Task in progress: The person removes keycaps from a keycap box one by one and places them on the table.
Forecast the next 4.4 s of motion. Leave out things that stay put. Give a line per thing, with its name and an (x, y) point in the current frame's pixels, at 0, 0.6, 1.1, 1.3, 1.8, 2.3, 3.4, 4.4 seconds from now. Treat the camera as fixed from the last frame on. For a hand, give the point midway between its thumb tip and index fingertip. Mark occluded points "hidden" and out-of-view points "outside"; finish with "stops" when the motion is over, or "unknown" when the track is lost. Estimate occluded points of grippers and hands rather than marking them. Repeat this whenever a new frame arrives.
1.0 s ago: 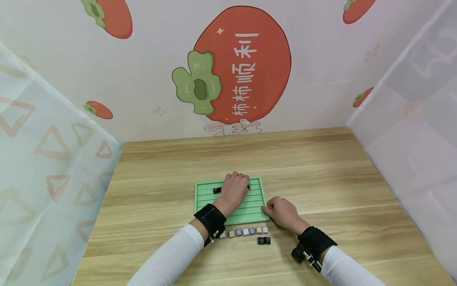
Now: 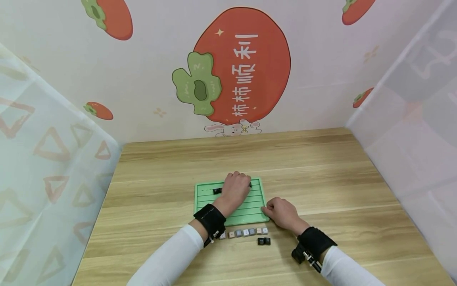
black keycap: (251, 185) (252, 189) (251, 192) (252, 194) (251, 197) (249, 200) (252, 211) (253, 223)
left hand: (244, 188) (245, 191) (245, 194) (246, 196) (247, 199) (246, 201) (247, 213) (248, 223)

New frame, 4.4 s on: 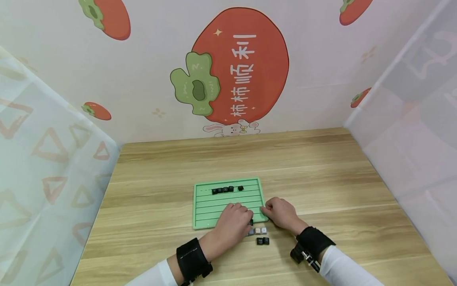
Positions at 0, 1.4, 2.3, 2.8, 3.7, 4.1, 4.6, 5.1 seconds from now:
black keycap: (251, 222) hidden (255, 241) stops
left hand: (247, 223) (251, 238) (251, 242) (250, 242) (251, 234) (252, 227) (248, 218) (244, 209)

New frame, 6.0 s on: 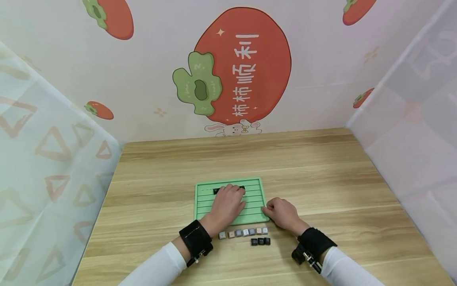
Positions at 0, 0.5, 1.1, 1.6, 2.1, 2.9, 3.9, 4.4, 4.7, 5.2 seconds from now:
black keycap: (243, 188) (243, 188) (243, 188) (243, 188) hidden hidden (244, 197) (246, 202) (247, 207) (248, 213)
left hand: (241, 199) (244, 194) (239, 187) (240, 188) (236, 191) (239, 189) (240, 199) (243, 204) (244, 209) (245, 214)

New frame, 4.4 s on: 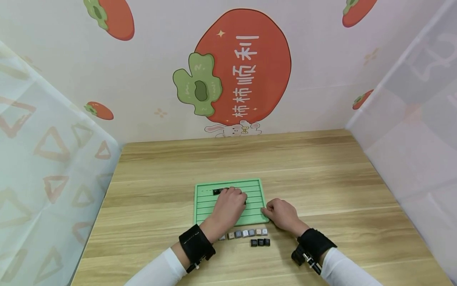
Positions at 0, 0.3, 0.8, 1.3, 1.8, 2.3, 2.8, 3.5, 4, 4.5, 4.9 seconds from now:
black keycap: (246, 203) (247, 208) (248, 213) (248, 219) (250, 227) hidden hidden hidden hidden hidden hidden
left hand: (242, 205) (244, 210) (245, 215) (246, 222) (247, 228) (248, 237) (248, 240) stops

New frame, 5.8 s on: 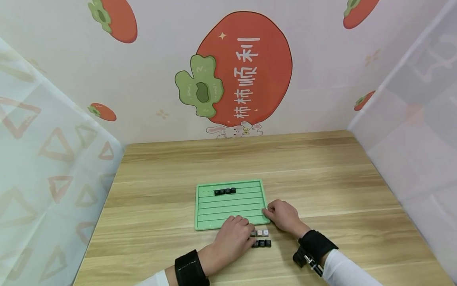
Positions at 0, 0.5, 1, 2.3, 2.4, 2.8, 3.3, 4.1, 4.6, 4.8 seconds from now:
left hand: (251, 237) (247, 224) (240, 212) (233, 193) (232, 191) (231, 192) stops

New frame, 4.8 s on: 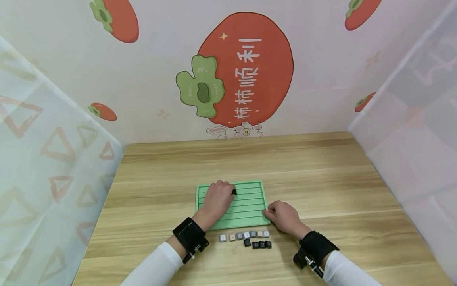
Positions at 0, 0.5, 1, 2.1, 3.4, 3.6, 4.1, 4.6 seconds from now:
black keycap: (234, 192) (233, 196) (233, 199) (238, 211) (243, 227) (243, 230) (244, 237) (243, 241)
left hand: (231, 195) (229, 200) (230, 204) (235, 214) (238, 230) (240, 233) (240, 238) (238, 243)

